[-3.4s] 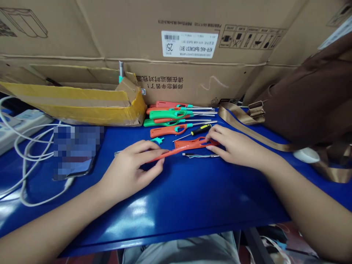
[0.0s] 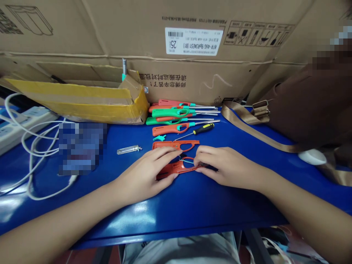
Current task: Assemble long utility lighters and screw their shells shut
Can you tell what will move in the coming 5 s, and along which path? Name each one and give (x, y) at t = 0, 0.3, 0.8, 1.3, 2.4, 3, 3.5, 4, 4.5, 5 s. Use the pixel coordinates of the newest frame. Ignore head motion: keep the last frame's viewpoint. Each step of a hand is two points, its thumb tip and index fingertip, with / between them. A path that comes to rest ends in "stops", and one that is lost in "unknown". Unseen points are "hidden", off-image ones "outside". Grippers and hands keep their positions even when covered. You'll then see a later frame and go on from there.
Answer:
metal lighter nozzle with wires and igniter: (197, 166) (197, 166) (196, 165) (196, 166) (232, 156) (195, 163) (194, 163) (189, 168) (187, 172) (187, 174)
left hand: (175, 173)/(183, 154) (175, 175)/(184, 156) (175, 174)/(181, 155) (175, 176)/(180, 160) (175, 172)/(185, 156) (175, 172)/(184, 156) (173, 171)/(187, 160) (176, 173)/(189, 155) (179, 177)/(185, 160) (182, 179)/(185, 166)
right hand: (198, 169)/(197, 169) (198, 170)/(197, 170) (197, 170)/(195, 170) (195, 169)/(194, 170) (190, 173)/(185, 171) (195, 165)/(195, 165) (198, 167)/(194, 166) (190, 167)/(186, 163) (192, 168)/(179, 168) (192, 175)/(181, 171)

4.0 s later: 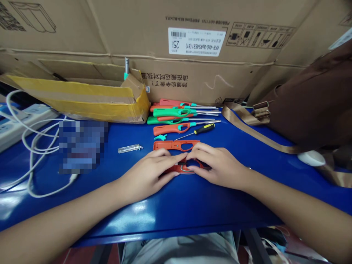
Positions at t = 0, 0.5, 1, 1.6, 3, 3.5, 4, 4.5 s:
orange lighter shell half: (178, 169) (177, 171) (176, 171) (177, 175) (175, 168) (170, 167) (170, 168) (172, 170)
metal lighter nozzle with wires and igniter: (190, 168) (188, 172) (188, 173) (189, 178) (197, 170) (182, 168) (183, 168) (185, 171)
teal plastic trigger: (161, 137) (161, 137) (161, 137) (161, 137) (161, 137) (161, 137) (163, 139) (155, 144)
left hand: (177, 172)/(191, 155) (180, 176)/(187, 160) (183, 178)/(186, 165) (183, 182)/(185, 173) (149, 158)/(156, 153) (130, 154)/(136, 151) (159, 149)/(167, 145) (156, 145)/(160, 141)
right hand: (191, 167)/(187, 162) (193, 168)/(180, 167) (193, 175)/(182, 170) (193, 176)/(183, 178) (190, 180)/(178, 160) (185, 181)/(174, 164) (189, 174)/(183, 170) (191, 177)/(192, 177)

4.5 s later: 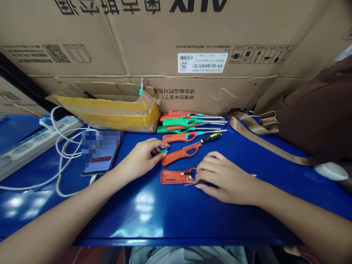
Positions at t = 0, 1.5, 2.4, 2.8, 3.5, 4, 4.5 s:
orange lighter shell half: (180, 177) (180, 178) (194, 179) (195, 178) (185, 178) (184, 181) (183, 180)
metal lighter nozzle with wires and igniter: (193, 178) (191, 178) (247, 175) (247, 174) (210, 179) hidden hidden
teal plastic trigger: (164, 151) (160, 153) (183, 169) (186, 178) (200, 173) (197, 176) (197, 176)
left hand: (165, 153)/(169, 148) (156, 151)/(166, 144) (191, 176)/(187, 167) (197, 179)/(189, 176) (184, 189)/(191, 173) (183, 184)/(191, 180) (183, 185)/(190, 179)
right hand: (198, 184)/(199, 185) (199, 179)/(191, 174) (190, 192)/(191, 180) (190, 196)/(193, 183) (209, 172)/(209, 176) (205, 174)/(206, 180) (204, 175)/(208, 181)

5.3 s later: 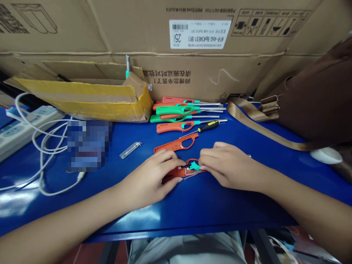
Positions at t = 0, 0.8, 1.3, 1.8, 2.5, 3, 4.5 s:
orange lighter shell half: (179, 172) (179, 173) (179, 172) (181, 169) (183, 164) (187, 162) (184, 161)
metal lighter nozzle with wires and igniter: hidden (246, 156) (246, 154) (247, 154) (256, 167) (255, 165) (252, 163)
clear lighter gas tank: (130, 150) (130, 150) (130, 150) (130, 150) (139, 141) (175, 169) (180, 176)
left hand: (180, 176)/(188, 168) (180, 177)/(189, 167) (180, 177)/(191, 163) (186, 176)/(190, 160) (145, 139)/(143, 141) (185, 173)/(184, 168) (191, 181)/(191, 180)
right hand: (203, 164)/(206, 170) (202, 168)/(204, 176) (200, 168)/(202, 174) (196, 181)/(194, 172) (196, 173)/(196, 177) (196, 168)/(195, 173) (199, 174)/(193, 179)

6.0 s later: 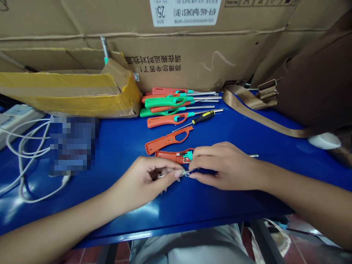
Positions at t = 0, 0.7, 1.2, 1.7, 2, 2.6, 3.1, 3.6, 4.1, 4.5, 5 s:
clear lighter gas tank: (172, 175) (172, 172) (172, 170) (172, 172) (171, 173) (171, 174) (171, 172) (170, 168) (164, 161) (162, 161) (161, 158)
left hand: (184, 175)/(185, 176) (184, 172)/(184, 178) (183, 170)/(180, 182) (184, 171)/(181, 184) (184, 173)/(183, 184) (184, 173)/(182, 185) (183, 169)/(180, 185) (180, 167)/(182, 168) (168, 156)/(172, 155) (170, 163)/(174, 159) (169, 158)/(174, 158)
right hand: (193, 173)/(192, 173) (194, 167)/(191, 169) (196, 166)/(191, 168) (197, 166)/(192, 171) (198, 170)/(191, 174) (194, 171)/(189, 177) (192, 173)/(188, 171) (192, 164)/(188, 163) (194, 167)/(188, 158) (196, 163)/(191, 156) (198, 161)/(193, 157)

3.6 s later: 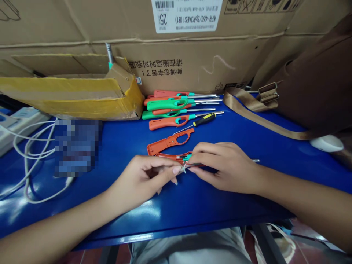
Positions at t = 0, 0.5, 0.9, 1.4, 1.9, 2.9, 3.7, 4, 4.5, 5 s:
metal lighter nozzle with wires and igniter: (256, 161) hidden hidden hidden hidden hidden (246, 146) (244, 145) (234, 148) (224, 151)
clear lighter gas tank: (172, 169) (166, 163) (164, 163) (162, 160) (165, 159) (165, 159) (171, 165) (172, 166) (171, 165) hidden
left hand: (181, 169)/(183, 170) (170, 158)/(173, 157) (171, 165)/(175, 161) (171, 160)/(175, 160) (168, 161)/(172, 158) (168, 159)/(173, 158) (174, 166)/(186, 163) (174, 167)/(185, 165) (174, 167)/(183, 163) (172, 167)/(188, 164)
right hand: (193, 167)/(190, 165) (195, 169)/(189, 160) (197, 165)/(192, 158) (199, 163)/(194, 159) (200, 161)/(195, 157) (198, 155)/(198, 157) (197, 160)/(197, 162) (197, 160)/(197, 163) (197, 160)/(193, 159) (198, 157)/(194, 163)

